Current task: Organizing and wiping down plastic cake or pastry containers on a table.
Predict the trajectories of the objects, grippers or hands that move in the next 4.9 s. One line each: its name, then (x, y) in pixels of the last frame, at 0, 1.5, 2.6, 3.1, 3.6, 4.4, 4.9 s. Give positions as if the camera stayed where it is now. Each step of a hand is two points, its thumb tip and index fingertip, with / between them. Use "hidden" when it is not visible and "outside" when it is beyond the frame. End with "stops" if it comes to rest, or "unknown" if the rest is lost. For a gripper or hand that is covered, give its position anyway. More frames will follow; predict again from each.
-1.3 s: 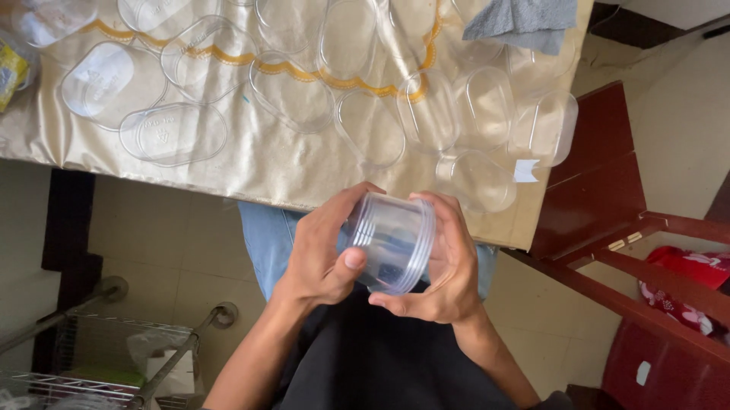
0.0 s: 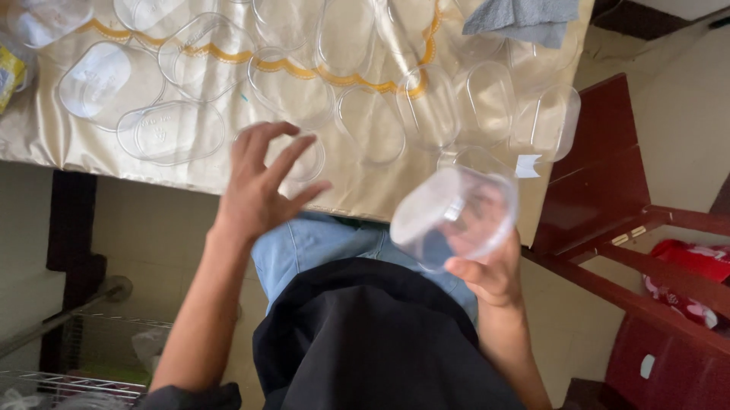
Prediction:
clear oval plastic container: (454, 219) (527, 243) (475, 236) (421, 236) (387, 257) (408, 277) (492, 245)
clear oval plastic container: hidden (345, 209) (377, 199) stops
left hand: (327, 193)/(318, 141) (334, 261)/(329, 154) (448, 272)/(449, 192) (392, 269)/(383, 184) (352, 298)/(340, 204) (371, 316)/(372, 220) (129, 197)/(103, 160)
right hand: (461, 267)/(479, 177) (496, 297)/(545, 198) (466, 284)/(498, 189) (417, 287)/(435, 190) (377, 303)/(400, 202) (396, 318)/(431, 222) (488, 287)/(524, 211)

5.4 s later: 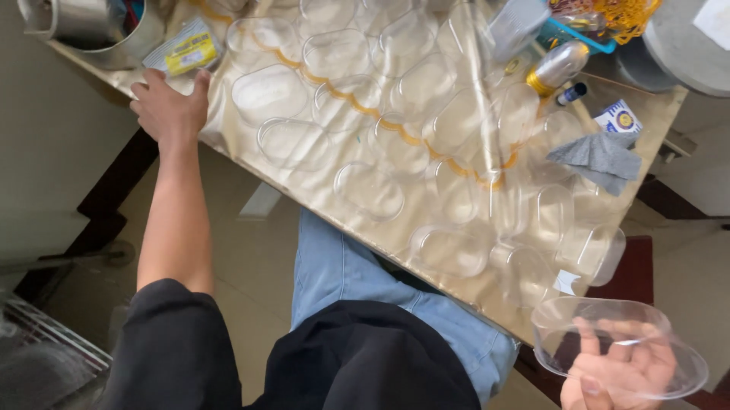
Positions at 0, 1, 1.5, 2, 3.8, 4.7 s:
clear oval plastic container: (616, 347) (602, 357) (607, 334) (572, 261) (370, 258) (422, 237)
clear oval plastic container: (173, 82) (193, 80) stops
grey cleaning cloth: (599, 159) (599, 159) (599, 159) (599, 159) (599, 159) (675, 163)
left hand: (208, 79)/(161, 74) (112, 15)/(100, 21) unknown
right hand: (594, 366)/(650, 331) (580, 381)/(637, 357) (588, 371)/(662, 305) (561, 312)/(627, 224) outside outside

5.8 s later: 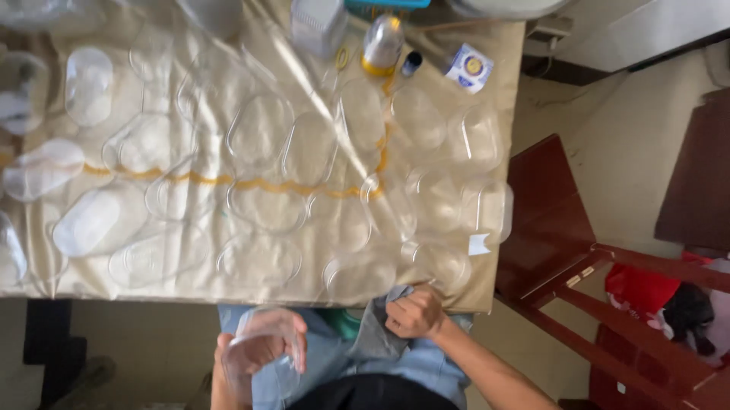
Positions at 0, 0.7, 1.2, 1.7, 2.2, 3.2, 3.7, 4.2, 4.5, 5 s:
clear oval plastic container: (265, 347) (307, 322) (330, 375) (341, 370) (385, 351) (362, 375) (347, 377) (337, 352) (350, 335) (388, 309)
grey cleaning cloth: (380, 328) (368, 306) (357, 376) (358, 369) (394, 372) (405, 319) (363, 312) (356, 332) (379, 324) (404, 350)
left hand: (217, 338)/(303, 327) (261, 307)/(332, 284) (293, 384)/(339, 309) (327, 355)/(343, 301) (388, 392)/(373, 277) (361, 354)/(373, 323) (337, 370)/(349, 316) (316, 344)/(334, 294) (329, 317)/(336, 275) outside
right hand: (391, 309)/(400, 314) (384, 294)/(396, 298) outside outside/(339, 392) outside/(372, 372) (397, 348)/(381, 335) (380, 352)/(354, 325) (353, 388)/(349, 352) (358, 379)/(359, 358) (382, 376)/(377, 358)

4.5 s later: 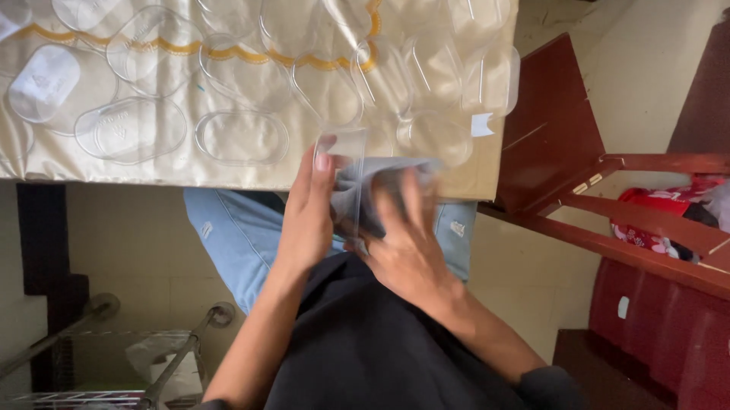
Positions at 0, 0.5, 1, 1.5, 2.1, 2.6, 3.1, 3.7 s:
clear oval plastic container: (346, 191) (383, 166) (401, 155) (360, 207) (332, 213) (343, 228) (374, 229) (377, 259)
grey cleaning cloth: (376, 194) (401, 210) (415, 204) (365, 246) (338, 246) (351, 219) (392, 238) (379, 222)
left hand: (322, 160)/(330, 137) outside/(329, 237) (381, 328)/(373, 301) (335, 181)/(344, 144) (314, 193)/(324, 154) (331, 200)/(331, 157) (376, 259)/(348, 192) (351, 217)/(378, 195)
right hand: (356, 245)/(356, 222) (379, 231)/(374, 218) (399, 218)/(395, 208) (348, 292)/(349, 244) (343, 280)/(336, 241) (352, 246)/(333, 224) (388, 275)/(368, 232) (395, 248)/(379, 232)

